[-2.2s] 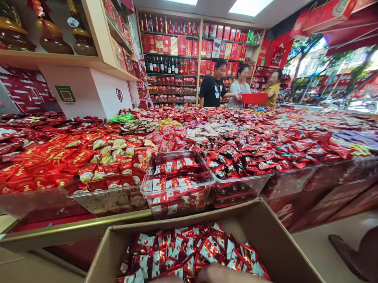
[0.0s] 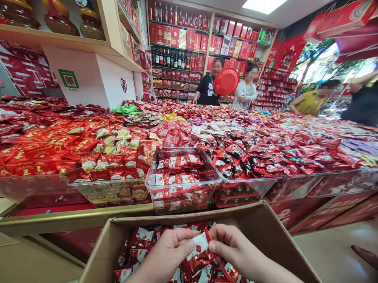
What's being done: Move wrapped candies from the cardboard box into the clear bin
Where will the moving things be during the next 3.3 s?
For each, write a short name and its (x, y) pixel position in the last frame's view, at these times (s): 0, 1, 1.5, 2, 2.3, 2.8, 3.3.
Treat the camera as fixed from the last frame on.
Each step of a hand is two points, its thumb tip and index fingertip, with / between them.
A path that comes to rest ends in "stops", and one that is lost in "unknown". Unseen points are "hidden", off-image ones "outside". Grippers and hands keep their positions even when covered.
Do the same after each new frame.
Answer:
red and white wrapped candy: (199, 246) (160, 173) (157, 177) (161, 179) hidden hidden hidden
left hand: (198, 242)/(204, 238) (193, 241)/(196, 245) unknown
right hand: (207, 244)/(209, 249) (167, 167)/(166, 170) (164, 170)/(163, 172) (168, 163)/(166, 164) (218, 255)/(214, 260) (209, 250)/(210, 245) (218, 242)/(218, 240)

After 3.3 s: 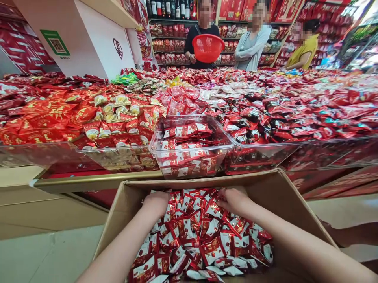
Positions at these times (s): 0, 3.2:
right hand: (222, 202)/(222, 201) (227, 237)/(220, 239)

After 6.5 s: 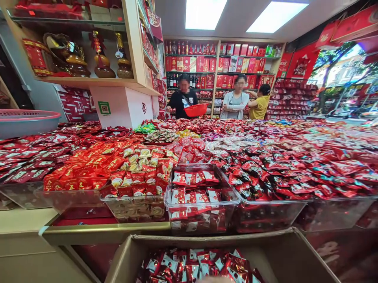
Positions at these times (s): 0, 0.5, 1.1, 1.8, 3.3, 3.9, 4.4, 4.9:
red and white wrapped candy: hidden outside (213, 269) (209, 273) hidden hidden hidden hidden
red and white wrapped candy: hidden hidden hidden hidden hidden hidden outside (215, 276)
right hand: (196, 239)/(190, 240) outside (223, 267)/(228, 275) (223, 272)/(220, 267) (194, 172)/(192, 173) unknown

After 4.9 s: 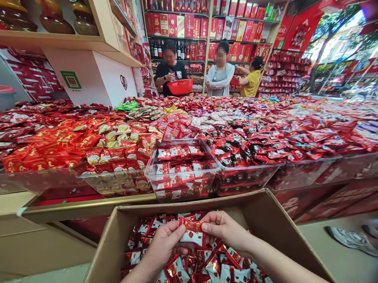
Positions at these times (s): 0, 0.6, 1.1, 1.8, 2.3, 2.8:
red and white wrapped candy: (192, 232) (189, 236) (186, 241) (191, 150) (198, 163) (200, 163)
left hand: (189, 226)/(193, 228) (189, 231)/(189, 231) (191, 242)/(190, 233) (194, 150)/(190, 147) (203, 158)/(195, 158) (201, 163)/(196, 158)
right hand: (201, 226)/(200, 231) (197, 234)/(197, 233) (200, 250)/(200, 245) unknown

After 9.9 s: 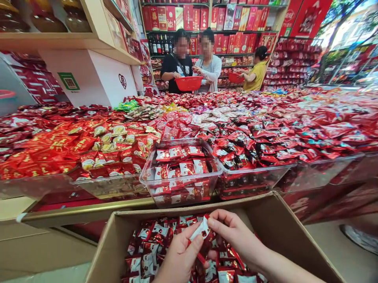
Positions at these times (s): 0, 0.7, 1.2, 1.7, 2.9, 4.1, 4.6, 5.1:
red and white wrapped candy: (201, 230) (198, 256) (197, 164) (200, 163) (197, 160) hidden hidden hidden
left hand: (204, 236)/(208, 224) (193, 260)/(199, 238) (205, 166)/(191, 179) (215, 163)/(203, 177) (210, 167)/(209, 181) (207, 170)/(204, 193) (198, 180)/(196, 192) unknown
right hand: (206, 219)/(208, 227) (208, 275)/(207, 274) unknown

